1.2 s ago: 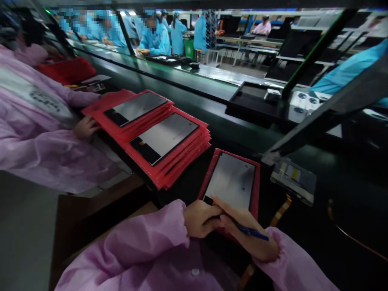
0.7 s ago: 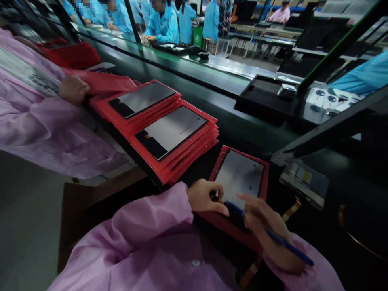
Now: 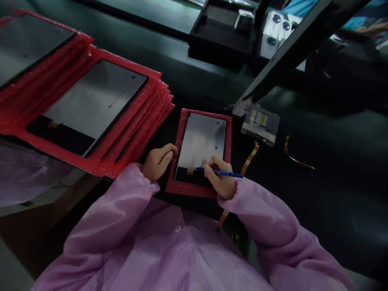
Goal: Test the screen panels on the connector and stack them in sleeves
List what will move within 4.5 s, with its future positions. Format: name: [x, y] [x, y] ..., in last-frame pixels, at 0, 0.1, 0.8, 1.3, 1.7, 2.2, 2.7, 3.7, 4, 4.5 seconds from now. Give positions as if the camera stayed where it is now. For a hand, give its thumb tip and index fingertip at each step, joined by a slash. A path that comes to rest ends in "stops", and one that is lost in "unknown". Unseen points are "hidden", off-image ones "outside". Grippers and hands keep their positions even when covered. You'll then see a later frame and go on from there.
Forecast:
blue pen: [219, 172] [218, 173] [214, 168] [213, 185] [216, 197] [157, 150] stops
long orange flex cable: [239, 179] [239, 179] [239, 179] [239, 179] [239, 179] [239, 179] [240, 187] [240, 160] [247, 178] [249, 176]
left hand: [172, 152]/[177, 155] [171, 153]/[176, 157] [183, 163]/[189, 161] [188, 179]/[195, 162] [186, 192]/[192, 167] [156, 155]/[154, 148] [190, 184]/[186, 163] [191, 189]/[193, 169] [190, 189]/[192, 171] [220, 184]/[219, 180]
right hand: [204, 165]/[210, 172] [203, 166]/[210, 174] [204, 161]/[208, 166] [191, 186]/[197, 185] [185, 209]/[189, 196] [231, 241]/[228, 245] [215, 228]/[205, 224] [212, 163]/[206, 166] [208, 173]/[203, 176] [203, 187]/[201, 186]

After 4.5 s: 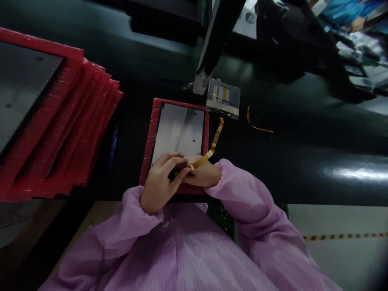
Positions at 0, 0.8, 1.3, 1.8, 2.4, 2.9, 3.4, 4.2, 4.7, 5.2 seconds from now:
long orange flex cable: [210, 152] [205, 146] [194, 140] [190, 141] [190, 142] [191, 142] [191, 142] [192, 142] [192, 142] [219, 146]
left hand: [187, 168]/[186, 164] [163, 177]/[166, 164] [165, 177]/[167, 168] [165, 176]/[161, 164] [165, 175]/[162, 165] [165, 176]/[163, 166] [165, 176]/[163, 166] [163, 180]/[166, 171] [160, 181]/[167, 171] [162, 179]/[164, 167]
right hand: [175, 175]/[174, 175] [173, 159]/[179, 157] [169, 158]/[164, 157] [168, 164]/[163, 163] [168, 165]/[164, 165] [169, 165]/[165, 166] [169, 165]/[166, 167] [168, 166]/[167, 173] [168, 166]/[169, 174] [177, 163]/[174, 156]

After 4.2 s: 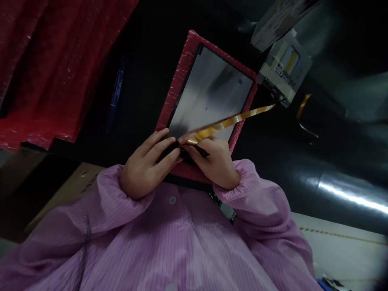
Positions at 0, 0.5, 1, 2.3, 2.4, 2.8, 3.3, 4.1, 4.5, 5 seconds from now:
tablet screen panel: [209, 103] [209, 103] [209, 103] [269, 142] [273, 145] [251, 139] [226, 133] [255, 150] [253, 139] [247, 146]
long orange flex cable: [227, 122] [226, 122] [268, 139] stops
left hand: [176, 159]/[183, 150] [171, 160]/[184, 151] [175, 158]/[182, 145] [193, 145]/[196, 120] [193, 146]/[195, 123] [191, 146]/[198, 124] [196, 145]/[206, 101] [241, 180]/[318, 134] [245, 180]/[310, 134] [245, 182]/[304, 133]
right hand: [187, 145]/[183, 153] [186, 145]/[185, 154] [201, 146]/[198, 135] unknown

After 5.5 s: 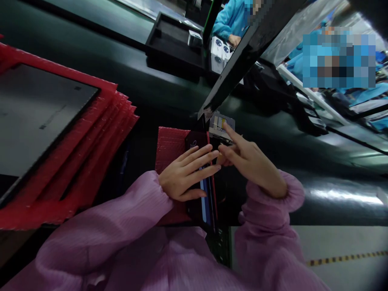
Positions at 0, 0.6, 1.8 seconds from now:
tablet screen panel: [201, 176] [208, 175] [182, 150]
left hand: [206, 200]/[222, 166] [188, 169]/[192, 132] [145, 136]/[181, 128]
right hand: [221, 146]/[222, 123] [218, 175]/[232, 137] [211, 167]/[212, 153]

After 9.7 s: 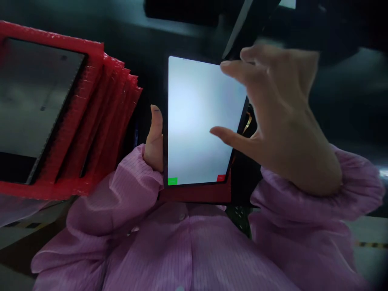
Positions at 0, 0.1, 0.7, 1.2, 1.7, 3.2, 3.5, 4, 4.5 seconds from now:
tablet screen panel: [204, 123] [199, 123] [193, 127] [219, 155] [214, 166] [211, 164] [198, 175] [179, 159] [179, 154]
long orange flex cable: [248, 123] [248, 123] [248, 123] [248, 123] [248, 123] [248, 123] [248, 123] [248, 123] [220, 164]
left hand: [152, 106]/[178, 103] [145, 104]/[180, 94] [144, 108]/[172, 103] [168, 109]/[189, 112] [192, 144]/[203, 120] [176, 171]/[215, 127] [177, 174]/[217, 125] [164, 161]/[187, 130] [167, 148]/[182, 126]
right hand: [213, 126]/[223, 68] [233, 100]/[263, 34] [237, 113]/[238, 61] [256, 141]/[257, 61] [209, 154]/[213, 84] [247, 91]/[234, 90] [245, 94]/[235, 90] [262, 167]/[251, 160] [189, 216]/[188, 210]

